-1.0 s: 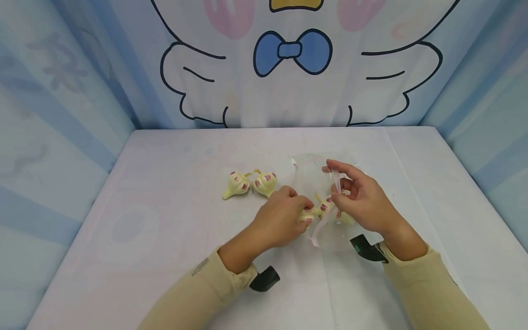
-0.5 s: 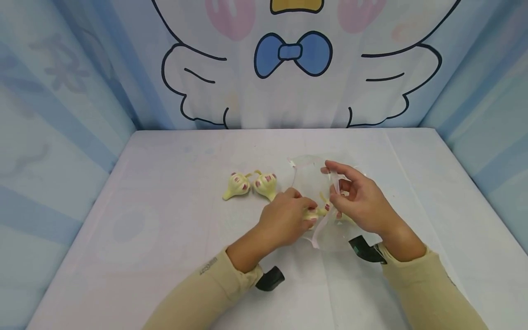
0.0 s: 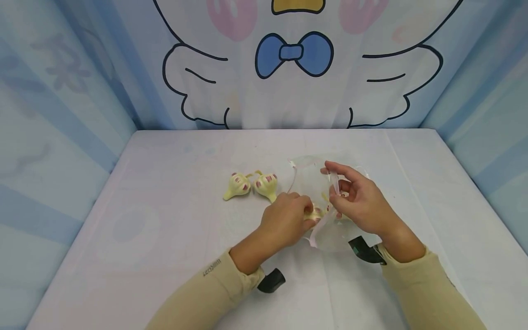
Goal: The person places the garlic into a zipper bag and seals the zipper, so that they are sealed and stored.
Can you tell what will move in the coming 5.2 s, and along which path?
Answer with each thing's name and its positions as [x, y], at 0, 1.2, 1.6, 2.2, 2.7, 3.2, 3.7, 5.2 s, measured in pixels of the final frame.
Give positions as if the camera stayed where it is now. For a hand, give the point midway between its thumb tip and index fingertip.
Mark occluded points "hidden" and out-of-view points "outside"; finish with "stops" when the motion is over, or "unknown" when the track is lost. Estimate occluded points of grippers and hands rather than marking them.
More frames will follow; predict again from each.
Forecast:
garlic bulb with purple marks: [314, 214] [319, 212] [323, 212] [328, 212] stops
garlic bulb with purple marks: [238, 185] [238, 185] [238, 185] [238, 185] [238, 185] [241, 184] [244, 185] [245, 196]
left hand: [314, 217] [315, 216] [319, 214] [309, 210] [267, 194] [248, 181] [248, 180] [246, 192]

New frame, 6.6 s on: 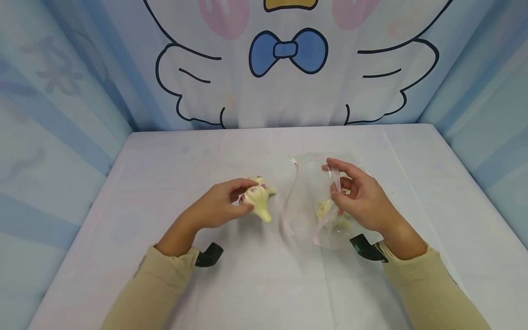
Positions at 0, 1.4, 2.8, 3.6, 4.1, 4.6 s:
garlic bulb with purple marks: [257, 199] [299, 206] [311, 216] [316, 209] [318, 207] [321, 204]
left hand: [258, 195] [298, 207] [305, 215] [310, 211] [313, 207] [319, 204]

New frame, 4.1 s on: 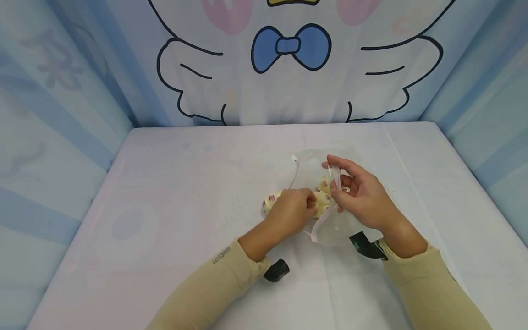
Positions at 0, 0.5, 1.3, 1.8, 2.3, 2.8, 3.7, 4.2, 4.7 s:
garlic bulb with purple marks: [271, 203] [271, 203] [271, 203] [271, 203] [278, 204] [278, 201] [270, 192] [289, 199] [302, 203]
left hand: [315, 205] [321, 202] [308, 202] [281, 197] [277, 200] [280, 201] [265, 192] [280, 197] [293, 204]

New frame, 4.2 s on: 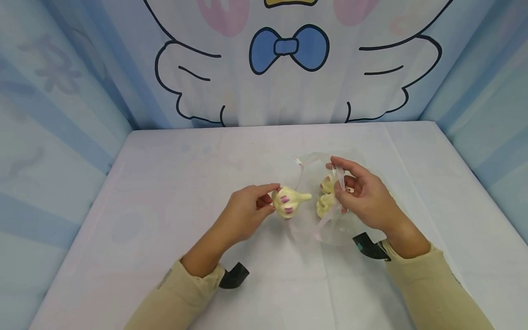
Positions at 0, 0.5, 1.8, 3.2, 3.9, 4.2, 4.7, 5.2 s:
clear zipper bag with red print: [323, 196] [324, 197] [323, 197] [322, 197] [329, 194] [329, 189] [324, 176] [310, 166]
garlic bulb with purple marks: [287, 202] [301, 205] [318, 210] [321, 207] [322, 209] [325, 209] [323, 193] [316, 181]
left hand: [279, 198] [292, 206] [314, 211] [294, 174] [289, 160] [282, 158] [268, 153] [254, 158]
right hand: [332, 173] [332, 174] [328, 175] [324, 177] [324, 188] [327, 188] [336, 186] [346, 183]

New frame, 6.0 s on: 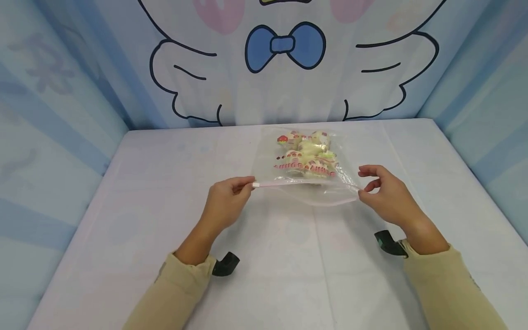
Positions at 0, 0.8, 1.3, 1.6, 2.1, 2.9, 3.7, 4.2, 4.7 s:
left hand: [256, 182] [263, 188] [266, 189] [269, 191] [263, 188] [256, 184] [251, 185] stops
right hand: [359, 179] [294, 183] [272, 192] [272, 192] [281, 192] [313, 193] [335, 195] [346, 196] [354, 198]

